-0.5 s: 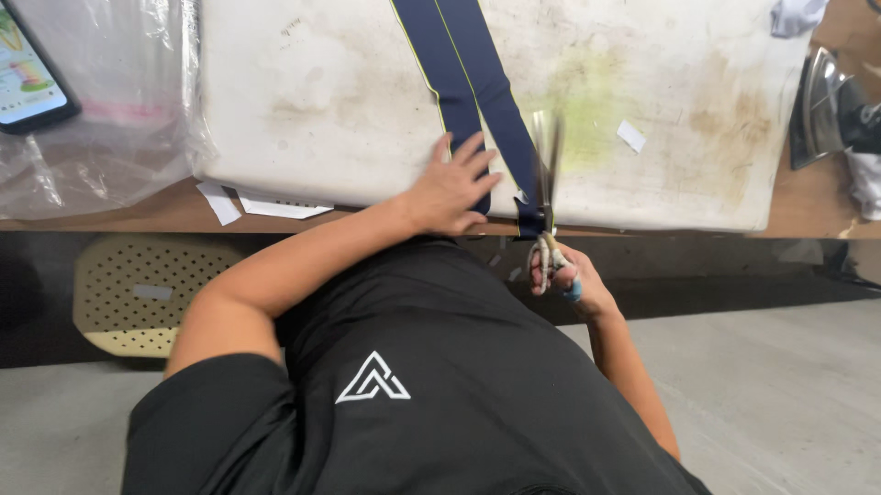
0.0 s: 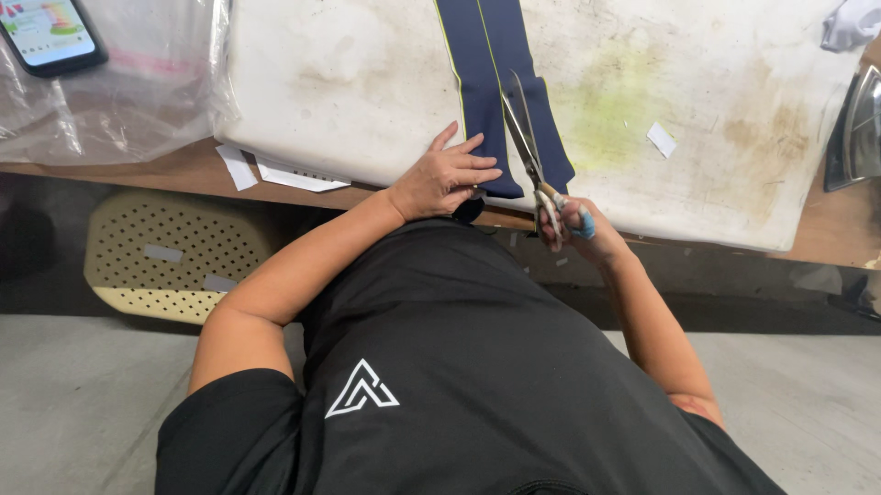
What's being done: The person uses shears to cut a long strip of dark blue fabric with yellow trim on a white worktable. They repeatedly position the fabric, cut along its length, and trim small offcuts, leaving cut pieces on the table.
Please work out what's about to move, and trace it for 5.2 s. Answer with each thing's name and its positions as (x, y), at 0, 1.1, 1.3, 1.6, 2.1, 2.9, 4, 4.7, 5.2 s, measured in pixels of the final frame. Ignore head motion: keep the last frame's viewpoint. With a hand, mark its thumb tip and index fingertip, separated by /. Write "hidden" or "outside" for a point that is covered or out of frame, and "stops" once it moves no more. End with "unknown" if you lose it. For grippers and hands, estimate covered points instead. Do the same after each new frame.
large metal tailor's shears: (535, 173) (515, 134) (514, 133) (515, 136) (518, 145) (579, 195) (581, 120) (555, 130) (518, 167)
navy fabric strip with yellow trim: (497, 71) (492, 63) (491, 61) (491, 62) (492, 64) (472, 41) (565, 87) (565, 87) (481, 53)
left hand: (473, 196)/(499, 175) (470, 204)/(499, 184) (469, 204)/(500, 185) (472, 204)/(501, 183) (471, 204)/(502, 188) (504, 202)/(531, 161) (618, 428)/(613, 424) (504, 487)/(528, 489) (458, 159)/(465, 147)
right hand: (572, 203)/(544, 220) (528, 171)/(527, 188) (528, 173)/(523, 188) (529, 176)/(528, 192) (529, 183)/(529, 200) (589, 251)/(568, 246) (538, 186)/(530, 149) (539, 205)/(512, 172) (550, 201)/(529, 219)

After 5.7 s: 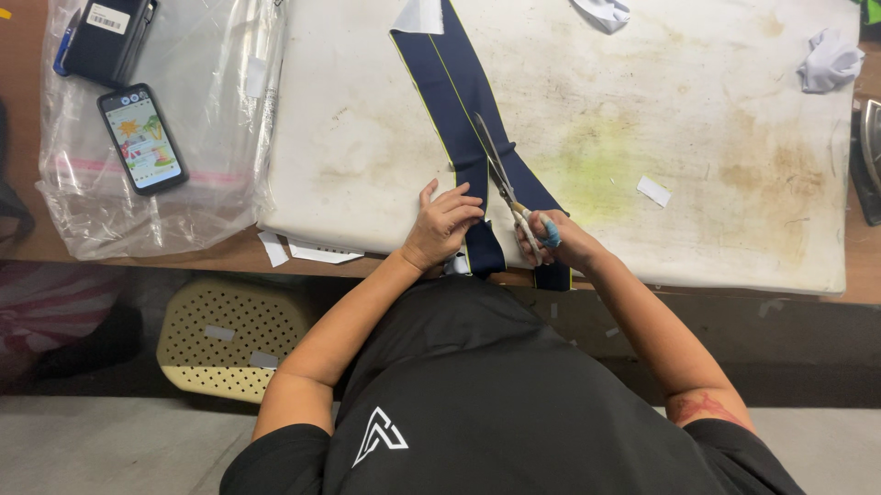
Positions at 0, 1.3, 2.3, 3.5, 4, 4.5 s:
large metal tailor's shears: (505, 188) (508, 197) (510, 188) (510, 179) (512, 183) (500, 153)
navy fabric strip with yellow trim: (474, 131) (473, 128) (467, 115) (465, 110) (464, 105) (460, 94)
left hand: (477, 221)/(480, 216) (481, 227)/(486, 222) (482, 233)/(487, 228) stops
right hand: (527, 215)/(522, 236) (522, 225)/(529, 246) (527, 211)/(522, 239) (521, 205)/(529, 224) (523, 204)/(529, 231) (508, 171)/(516, 207)

